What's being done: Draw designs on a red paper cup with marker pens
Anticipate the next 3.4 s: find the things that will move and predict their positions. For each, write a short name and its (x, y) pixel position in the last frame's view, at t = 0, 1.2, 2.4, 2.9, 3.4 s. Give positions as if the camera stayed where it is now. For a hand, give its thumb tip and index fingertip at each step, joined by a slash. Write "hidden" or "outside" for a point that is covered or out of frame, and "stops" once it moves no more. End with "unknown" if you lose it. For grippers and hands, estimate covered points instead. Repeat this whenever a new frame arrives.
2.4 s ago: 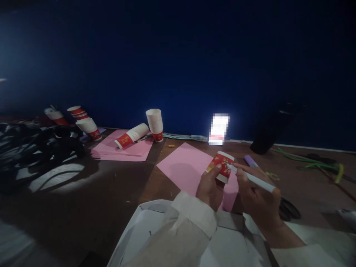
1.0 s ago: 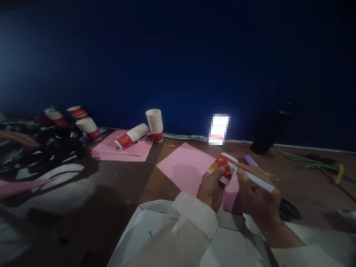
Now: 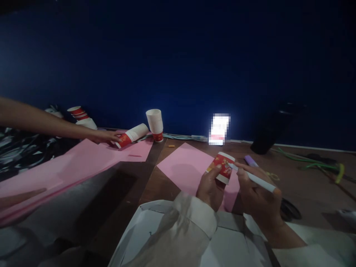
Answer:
red patterned paper cup: (224, 167) (222, 167) (230, 170) (233, 168) (238, 168)
left hand: (223, 164)/(226, 162) (221, 164)/(224, 160) (228, 167)/(229, 162) (246, 177)/(241, 167) (239, 178)/(240, 171)
right hand: (239, 172)/(235, 166) (241, 172)/(237, 165) (237, 159)/(227, 163) unknown

